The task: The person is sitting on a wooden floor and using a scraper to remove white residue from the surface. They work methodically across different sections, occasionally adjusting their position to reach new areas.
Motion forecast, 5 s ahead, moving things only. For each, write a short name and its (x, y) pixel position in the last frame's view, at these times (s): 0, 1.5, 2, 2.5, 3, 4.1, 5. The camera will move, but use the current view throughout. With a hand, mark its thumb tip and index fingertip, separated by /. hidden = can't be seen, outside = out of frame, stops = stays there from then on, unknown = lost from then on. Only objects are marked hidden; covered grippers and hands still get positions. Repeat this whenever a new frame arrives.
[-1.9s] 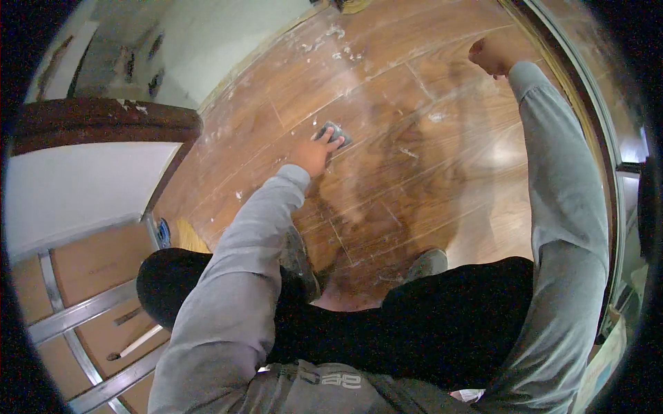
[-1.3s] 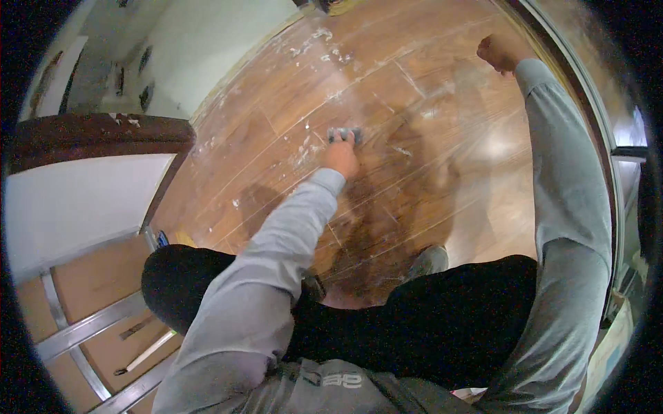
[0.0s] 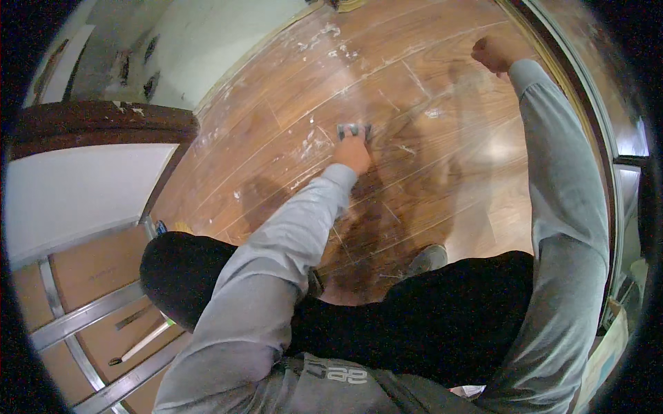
metal putty scraper: (354, 132) (390, 98) (405, 89) (410, 117) (416, 117) (462, 107) (475, 92)
left hand: (362, 150)/(358, 128) (377, 116)/(397, 102) (398, 111)/(414, 95) (392, 130)/(413, 124) (404, 131)/(421, 123) (455, 125)/(463, 115) (467, 108)/(476, 101)
right hand: (474, 52)/(484, 59) (473, 65)/(481, 66) (520, 111)/(522, 112) (541, 194)/(551, 188) (537, 191)/(551, 186) (539, 192)/(551, 186) (533, 194)/(547, 189)

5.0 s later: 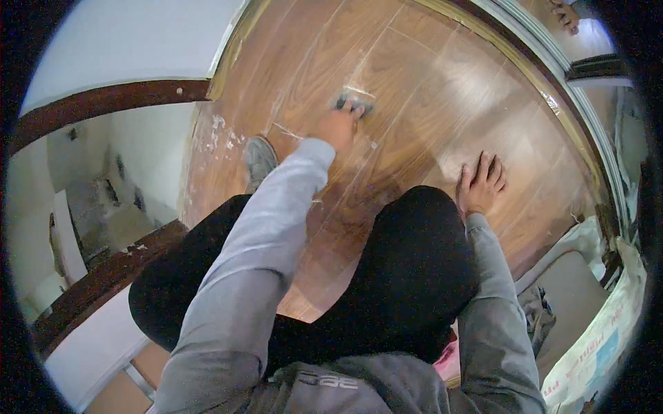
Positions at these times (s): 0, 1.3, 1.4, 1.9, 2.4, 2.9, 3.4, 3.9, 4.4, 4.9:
metal putty scraper: (354, 102) (366, 61) (363, 78) (327, 126) (337, 123) (351, 156) (357, 145) (371, 154) (474, 116) (484, 94)
left hand: (352, 127)/(361, 109) (363, 83)/(372, 69) (360, 90)/(372, 76) (321, 144)/(332, 127) (330, 145)/(345, 125) (342, 175)/(359, 156) (347, 165)/(363, 146) (362, 177)/(377, 159) (471, 136)/(479, 120) (484, 113)/(482, 99)

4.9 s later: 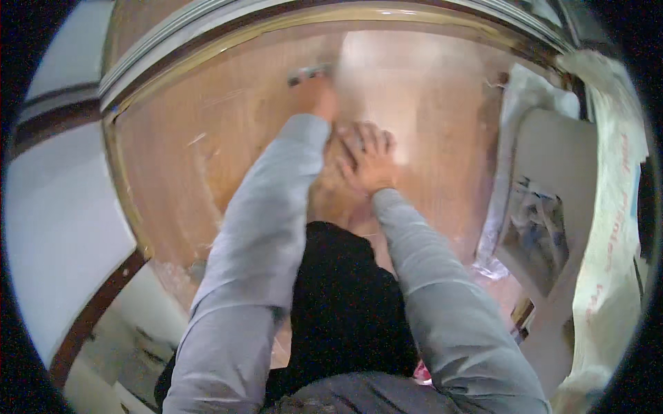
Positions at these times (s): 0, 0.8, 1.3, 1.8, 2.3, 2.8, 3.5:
metal putty scraper: (309, 76) (343, 118) (465, 166) (477, 127) (480, 130) (470, 166) (447, 259)
left hand: (322, 91)/(314, 80) (332, 144)/(331, 109) (386, 286)/(397, 239) (206, 351)/(183, 320) (196, 348)/(181, 322) (190, 356)/(172, 330) (183, 344)/(171, 317)
right hand: (339, 158)/(341, 131) (343, 139)/(334, 130) (467, 167)/(471, 167) (467, 135)/(477, 120) (470, 140)/(480, 134) (463, 174)/(468, 161) (435, 269)/(446, 252)

